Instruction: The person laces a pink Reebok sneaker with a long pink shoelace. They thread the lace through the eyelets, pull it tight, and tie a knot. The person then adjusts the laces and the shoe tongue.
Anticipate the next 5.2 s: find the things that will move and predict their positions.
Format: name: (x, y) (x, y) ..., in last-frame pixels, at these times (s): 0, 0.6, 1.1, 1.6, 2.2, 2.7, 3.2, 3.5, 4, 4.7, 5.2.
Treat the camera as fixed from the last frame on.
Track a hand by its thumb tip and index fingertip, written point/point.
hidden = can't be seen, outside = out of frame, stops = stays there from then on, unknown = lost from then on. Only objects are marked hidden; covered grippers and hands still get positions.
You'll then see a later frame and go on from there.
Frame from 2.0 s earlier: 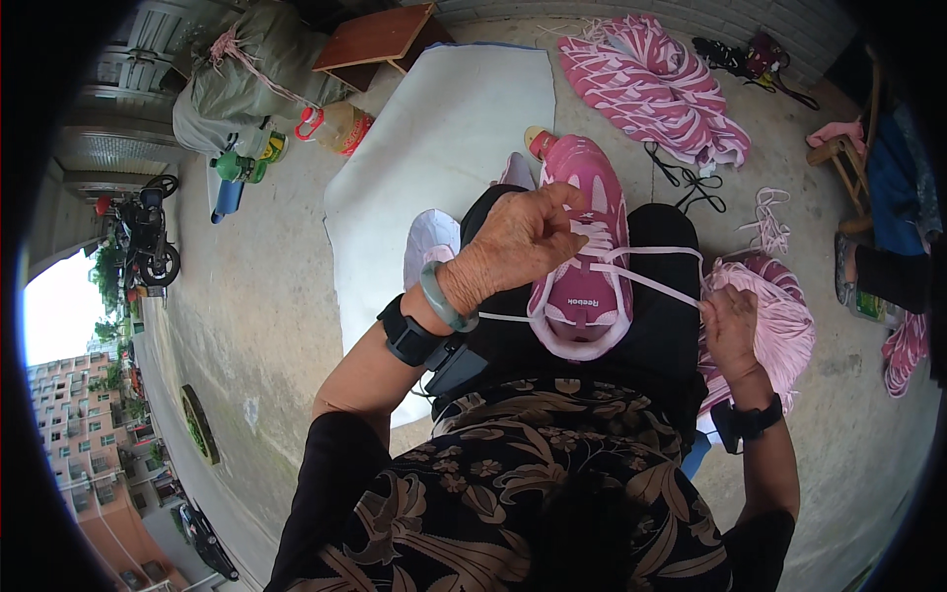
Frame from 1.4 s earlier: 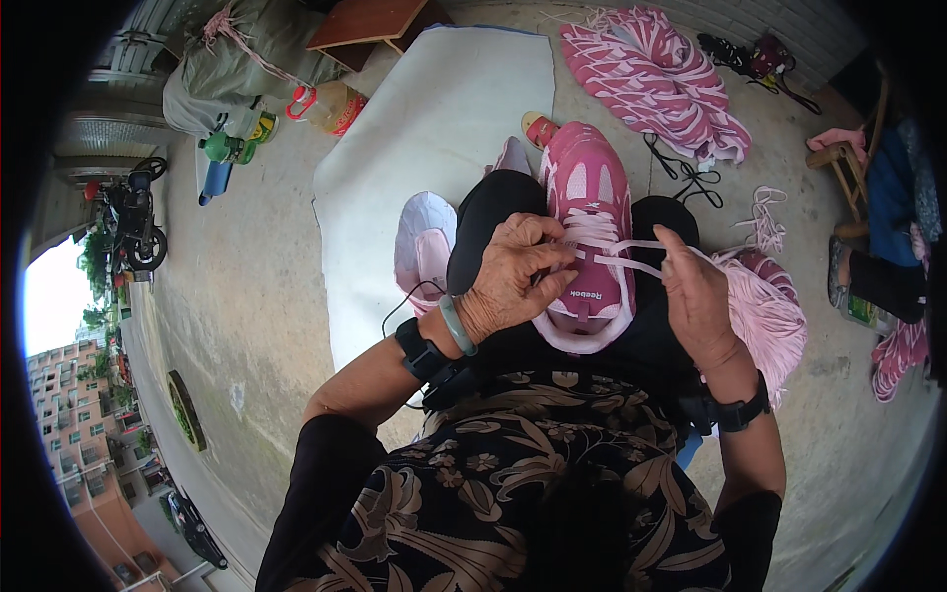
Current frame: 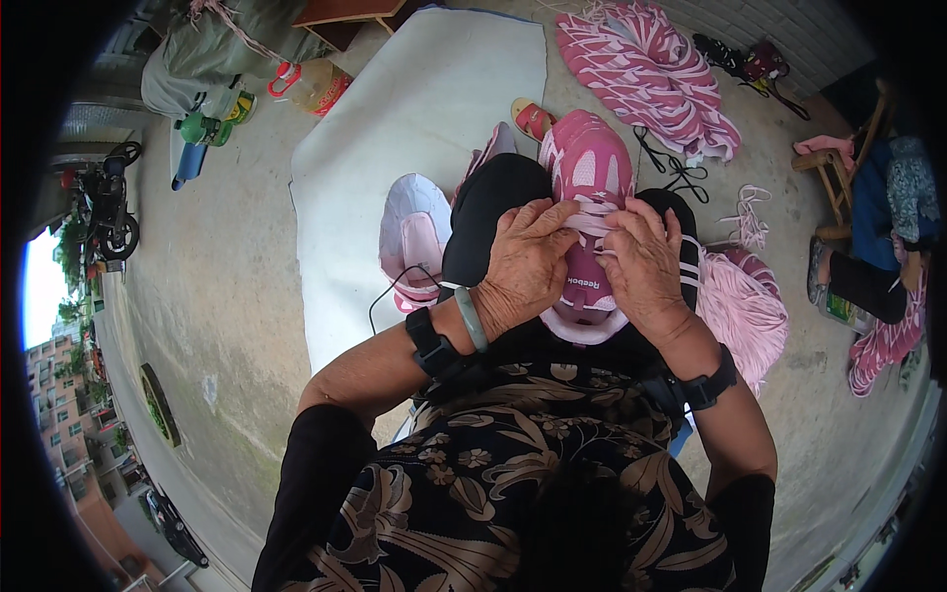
left hand: (554, 256)/(575, 237) (579, 249)/(579, 239) (364, 195)/(361, 192) (532, 248)/(543, 227) (368, 233)/(369, 227) (254, 251)/(255, 244) (378, 224)/(373, 257) (547, 239)/(543, 264) (554, 210)/(554, 230) (550, 232)/(553, 233) (547, 230)/(549, 230)
right hand: (611, 255)/(609, 248) (599, 256)/(606, 248) (676, 241)/(683, 237) (662, 235)/(662, 228) (665, 259)/(675, 269) (802, 297)/(801, 281) (768, 254)/(758, 268) (661, 257)/(645, 265) (673, 233)/(657, 252) (647, 243)/(654, 243) (649, 243)/(654, 244)

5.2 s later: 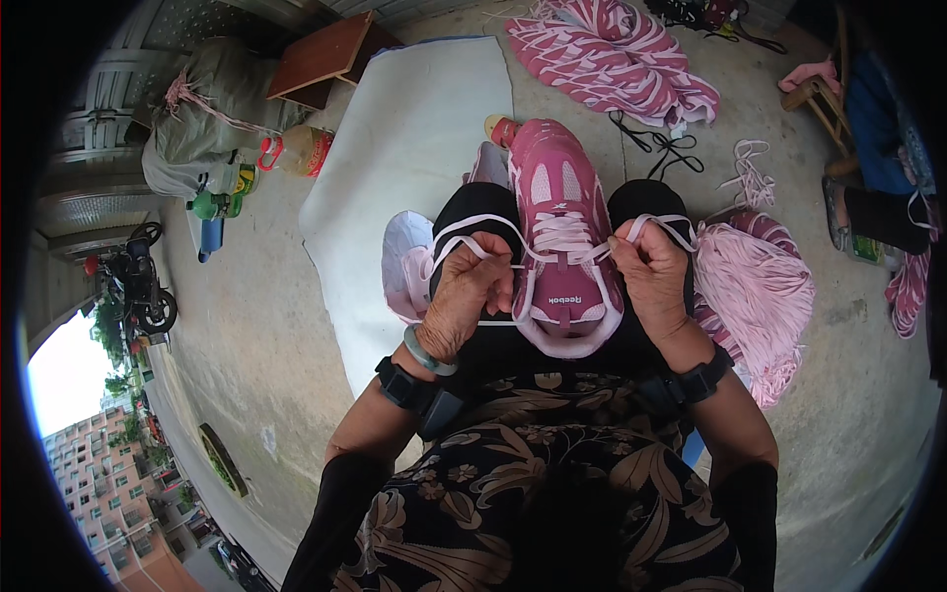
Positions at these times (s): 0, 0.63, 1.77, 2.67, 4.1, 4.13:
left hand: (505, 255)/(509, 253) (505, 254)/(510, 257) (528, 246)/(532, 250) (545, 291)/(525, 258) (497, 230)/(492, 208) (498, 231)/(495, 211)
right hand: (615, 241)/(619, 241) (618, 243)/(623, 244) (606, 284)/(617, 261) (564, 273)/(560, 266) (721, 315)/(722, 306) (718, 308)/(718, 294)

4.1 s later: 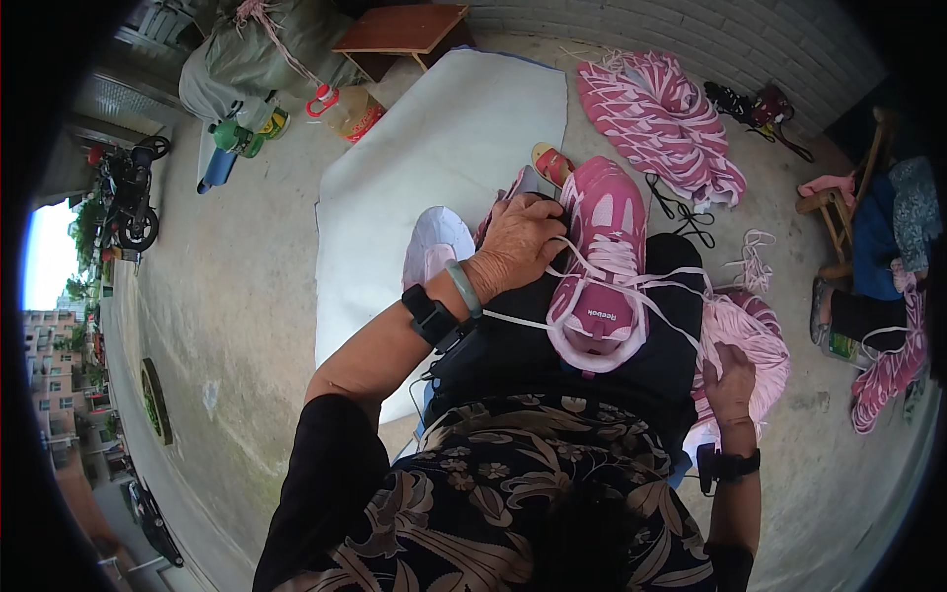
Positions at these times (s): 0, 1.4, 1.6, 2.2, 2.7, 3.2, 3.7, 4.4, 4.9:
long pink shoelace: (611, 266) (634, 276) (629, 277) (625, 280) (601, 273) (610, 282) (610, 276) (599, 271) (601, 271)
left hand: (558, 241)/(560, 222) (615, 290)/(620, 283) (608, 288)/(612, 279) (589, 292)/(594, 284) (294, 295)/(293, 297) (216, 267)/(225, 262) (292, 254)/(290, 247) (470, 220)/(468, 240) (526, 279)/(526, 299)
right hand: (715, 363)/(718, 351) (624, 332)/(652, 280) (621, 315)/(638, 275) (615, 319)/(642, 272) (639, 344)/(657, 307) (762, 378)/(762, 366) (876, 320)/(871, 317) (656, 290)/(650, 285) (641, 293)/(641, 291)

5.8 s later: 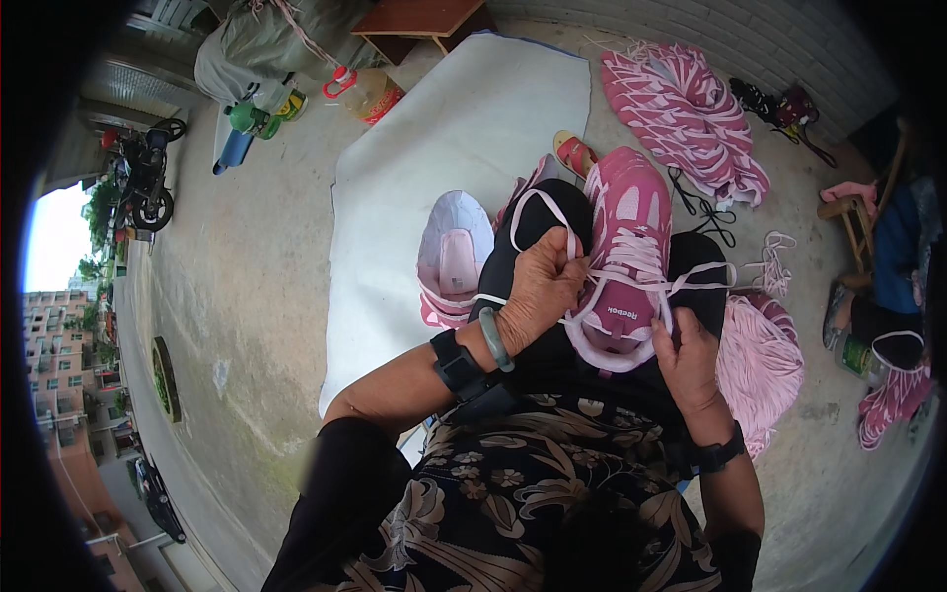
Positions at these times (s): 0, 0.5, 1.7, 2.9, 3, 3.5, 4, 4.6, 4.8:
long pink shoelace: (630, 266) (636, 260) (628, 256) (629, 266) (629, 265) (647, 273) (648, 272) (620, 271) (623, 270)
left hand: (587, 260)/(582, 256) (596, 263)/(594, 253) (592, 238)/(589, 245) (594, 241)/(601, 259) (591, 241)/(595, 258) (619, 286)/(623, 275) (631, 297)/(636, 289) (375, 275)/(373, 278) (401, 276)/(400, 272)
right hand: (655, 325)/(674, 323) (675, 315)/(676, 323) (615, 290)/(612, 282) (660, 358)/(669, 342) (670, 361)/(675, 351) (688, 341)/(701, 312) (654, 308)/(660, 283) (664, 363)/(676, 352) (727, 379)/(731, 372)

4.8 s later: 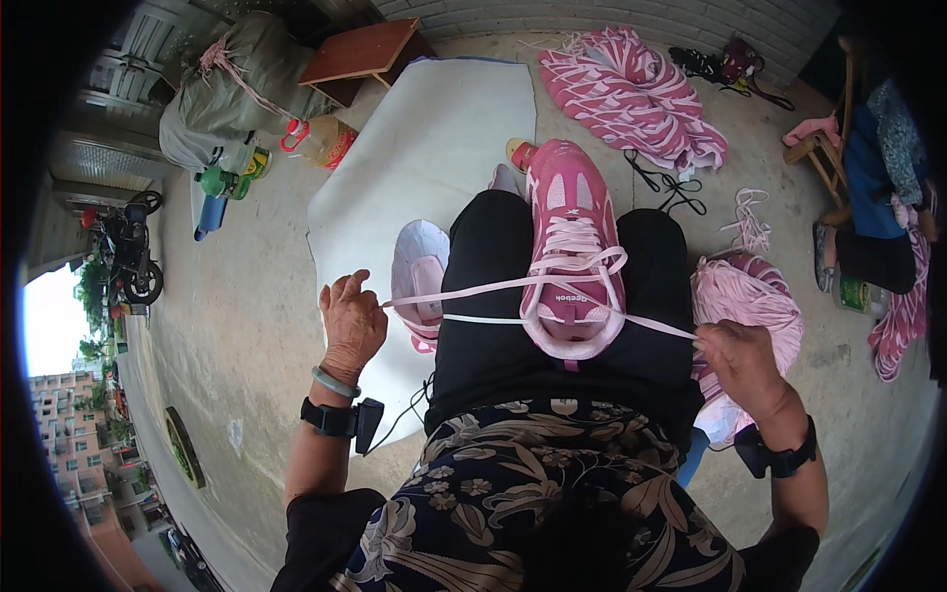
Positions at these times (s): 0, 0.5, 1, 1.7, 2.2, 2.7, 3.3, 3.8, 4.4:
left hand: (372, 310)/(370, 306) (342, 306)/(341, 299) (549, 318)/(552, 320) (592, 303)/(597, 291) (602, 292)/(616, 296) (496, 338)/(501, 346) (508, 273)/(515, 252) (379, 263)/(379, 263) (532, 250)/(528, 251)
right hand: (705, 345)/(708, 336) (796, 323)/(790, 316) (700, 263)/(695, 268) (618, 270)/(617, 269) (620, 281)/(617, 277) (645, 266)/(641, 263) (658, 263)/(646, 275) (621, 287)/(618, 287) (564, 300)/(554, 304)

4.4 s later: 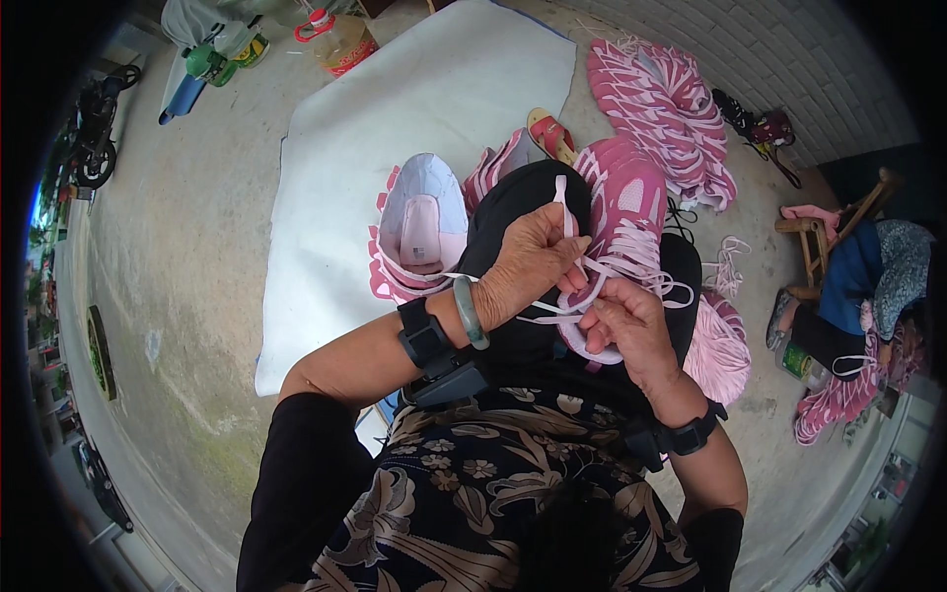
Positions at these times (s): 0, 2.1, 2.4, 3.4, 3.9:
pink Reebok sneaker with laces: (618, 249) (588, 243) stops
unlaced pink Reebok sneaker upper: (420, 226) (428, 214) (400, 189) (386, 185) (369, 192)
left hand: (587, 240)/(581, 239) (409, 185)/(416, 188) (351, 184)/(351, 190) (356, 209)/(352, 207) (344, 207)/(340, 212)
right hand: (596, 299)/(584, 299) (658, 508)/(617, 506) (595, 511)/(562, 497) (590, 496)/(545, 482) (639, 541)/(587, 533)

